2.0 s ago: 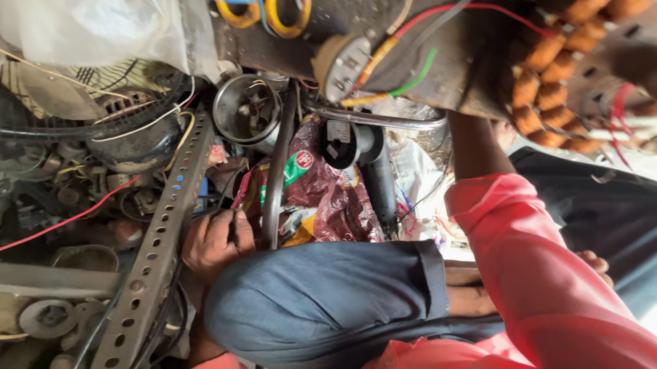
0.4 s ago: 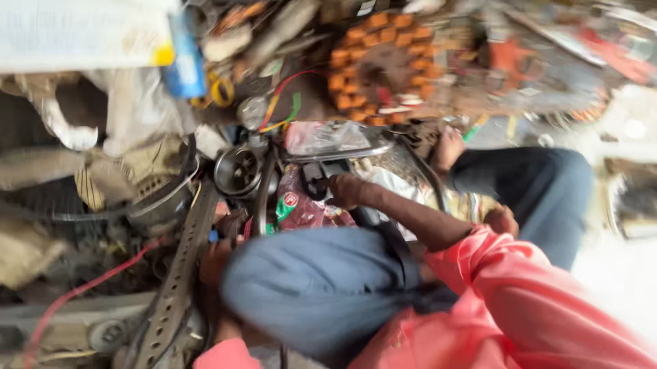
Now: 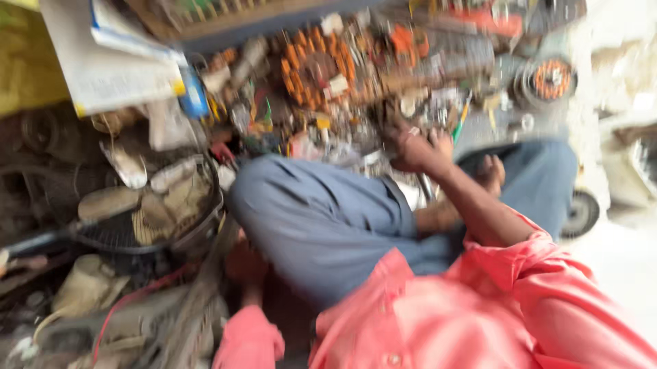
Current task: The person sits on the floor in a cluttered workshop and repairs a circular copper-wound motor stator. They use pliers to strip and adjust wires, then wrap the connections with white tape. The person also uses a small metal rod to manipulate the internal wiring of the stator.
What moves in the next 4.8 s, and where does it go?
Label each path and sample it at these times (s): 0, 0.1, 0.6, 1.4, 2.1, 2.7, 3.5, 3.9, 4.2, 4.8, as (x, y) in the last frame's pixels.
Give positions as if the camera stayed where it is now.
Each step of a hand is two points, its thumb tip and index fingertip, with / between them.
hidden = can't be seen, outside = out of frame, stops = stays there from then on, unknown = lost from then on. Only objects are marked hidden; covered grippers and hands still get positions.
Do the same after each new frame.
orange-handled scissors: (403, 43) (403, 43) (403, 43) (403, 43) (403, 43) (403, 43) (403, 43) (403, 43) (409, 6) (433, 74)
long white insulating sleeve: hidden hidden hidden hidden hidden hidden (422, 28) (415, 15) (411, 27) (419, 16)
left hand: (260, 246)/(247, 228) (261, 240)/(249, 224) (252, 221)/(242, 211) (225, 233)/(217, 228) (363, 118)/(358, 103) outside (405, 66)/(402, 57) (383, 78)/(380, 68) (379, 86)/(376, 78) (376, 64)/(376, 65)
right hand: (392, 164)/(380, 144) (404, 166)/(399, 140) (524, 113)/(535, 75) outside (548, 6)/(517, 31) (566, 30)/(535, 45) outside (443, 10)/(438, 0) (415, 9)/(421, 4) (438, 83)/(433, 51)

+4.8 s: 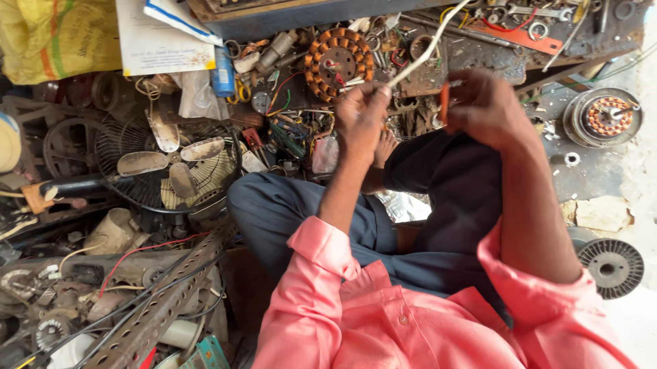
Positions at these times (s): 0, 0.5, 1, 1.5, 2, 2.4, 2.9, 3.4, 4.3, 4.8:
orange-handled scissors: (446, 103) (421, 127) (429, 120) (435, 121) (444, 121) (444, 130) (504, 41) (521, 43) (603, 123) (630, 126)
small blue metal cabinet door: hidden hidden hidden hidden outside outside outside outside (586, 9) (587, 25)
long white insulating sleeve: (429, 49) (437, 56) (448, 55) (440, 51) (447, 39) (442, 51) (419, 78) (414, 59) outside hidden
left hand: (384, 91)/(385, 91) (395, 85)/(396, 88) (402, 88)/(402, 89) (408, 92)/(406, 92) (405, 95)/(400, 98) (386, 104)/(391, 92) (413, 96)/(398, 91) (405, 79)/(395, 83) outside (493, 14)/outside
right hand: (445, 113)/(444, 82) (425, 151)/(407, 121) (429, 148)/(409, 113) (431, 148)/(412, 114) (430, 143)/(413, 108) (432, 145)/(427, 109) (480, 68)/(488, 11) (493, 74)/(471, 28) (569, 167)/(534, 108) (610, 172)/(568, 110)

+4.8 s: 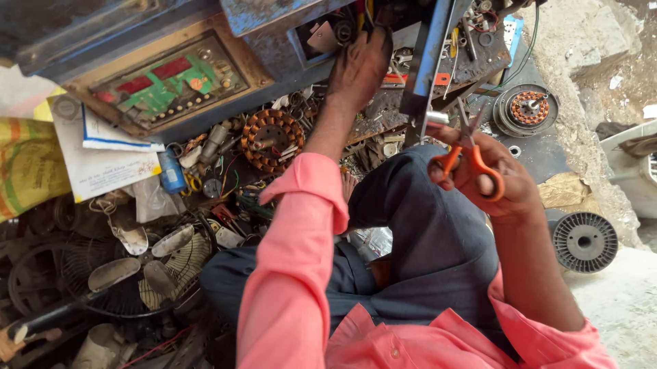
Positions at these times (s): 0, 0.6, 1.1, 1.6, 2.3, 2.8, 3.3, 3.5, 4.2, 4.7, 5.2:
copper-wound motor stator: (272, 140) (272, 140) (272, 140) (272, 140) (272, 140) (272, 140) (272, 140) (272, 140) (272, 140) (254, 134) (331, 223)
orange-handled scissors: (469, 154) (474, 142) (332, 70) (356, 100) (347, 104) stops
small blue metal cabinet door: (429, 62) (430, 53) (319, 39) hidden hidden hidden (301, 43) (301, 43) (301, 43) (301, 43) hidden
short white sleeve piece: hidden hidden (257, 209) (264, 208) (292, 225) (289, 242) (284, 239) (280, 242) (368, 228) (429, 218) (440, 213)
left hand: (376, 52)/(381, 34) (361, 3)/outside (263, 201)/(263, 200) (266, 208)/(261, 203) (299, 227)/(296, 221) (282, 246)/(275, 239) (283, 243)/(279, 236) (279, 243)/(276, 240) (249, 169)/(232, 154) (249, 133)/(244, 125) (300, 202)/(296, 193)
right hand: (488, 183)/(444, 133) (497, 176)/(453, 127) (329, 94)/(315, 47) (360, 109)/(373, 109) (297, 229)/(298, 224) (295, 243)/(294, 237) (293, 241)/(289, 235) (289, 243)/(288, 240) (315, 215)/(317, 211) (423, 225)/(419, 212) (433, 237)/(429, 226)

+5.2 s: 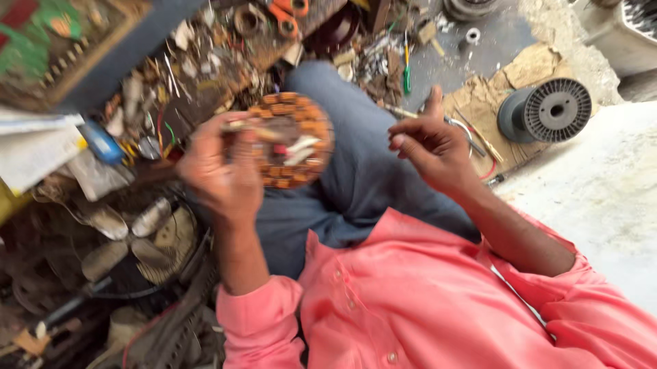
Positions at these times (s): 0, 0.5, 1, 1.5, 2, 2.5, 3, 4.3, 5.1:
copper-wound motor stator: (286, 140) (353, 168) (350, 164) (342, 172) (347, 164) (344, 163) (341, 164) (338, 167) (333, 175)
short white sleeve piece: (402, 113) (405, 167) (374, 178) (375, 181) (379, 174) (364, 185) (370, 177) (374, 171) (368, 185)
left hand: (248, 128)/(242, 121) (359, 156)/(349, 148) (371, 163)/(359, 140) (354, 193)/(335, 160) (378, 185)/(373, 175) (372, 182)/(367, 174) (374, 179)/(367, 173) (374, 178)/(367, 174) (351, 186)/(356, 176)
right hand: (402, 140)/(396, 131) (412, 170)/(407, 162) (382, 182)/(386, 172) (389, 174)/(389, 173) (385, 176)/(383, 177) (400, 167)/(396, 158) (386, 178)/(380, 169) (384, 174)/(384, 165) (384, 174)/(382, 171)

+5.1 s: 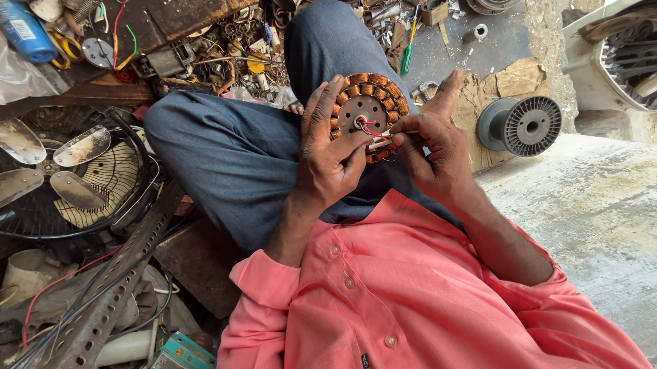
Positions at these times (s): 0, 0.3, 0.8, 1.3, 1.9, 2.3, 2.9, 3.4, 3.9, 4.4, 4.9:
short white sleeve piece: (380, 145) (379, 144) (376, 144) (379, 139) (375, 146) (377, 138) (381, 145) (384, 143) (385, 136) (386, 142) (391, 137)
left hand: (360, 142)/(370, 131) (368, 136)/(374, 128) (372, 132)/(374, 119) (370, 131)/(374, 118) (362, 128)/(347, 111) (365, 127)/(348, 110) (372, 146)/(370, 140) (382, 150)/(375, 141) (379, 148)/(375, 142) (383, 150)/(379, 139) (383, 144)/(379, 134)
right hand: (399, 136)/(398, 132) (398, 138)/(397, 132) (389, 148)/(381, 136) (387, 144)/(392, 137) (384, 140)/(392, 134) (379, 143)/(385, 136) (390, 150)/(396, 145) (393, 149)/(395, 145) (393, 146)/(392, 143) (389, 147)/(392, 138) (382, 167)/(385, 154)

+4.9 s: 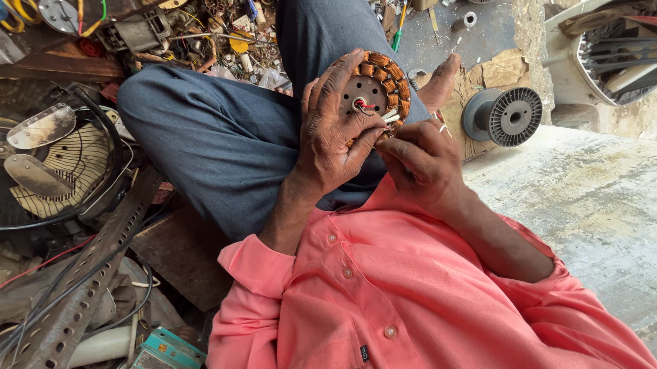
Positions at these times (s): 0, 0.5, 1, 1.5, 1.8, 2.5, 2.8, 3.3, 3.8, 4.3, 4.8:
right hand: (379, 154)/(384, 140) (393, 140)/(393, 132) (406, 127)/(404, 127) (411, 151)/(414, 143) (398, 131)/(403, 123) (400, 140)/(402, 134) (403, 133)/(402, 131) (405, 127)/(408, 122) (399, 140)/(402, 130) (409, 138)/(413, 123) (403, 141)/(412, 125)

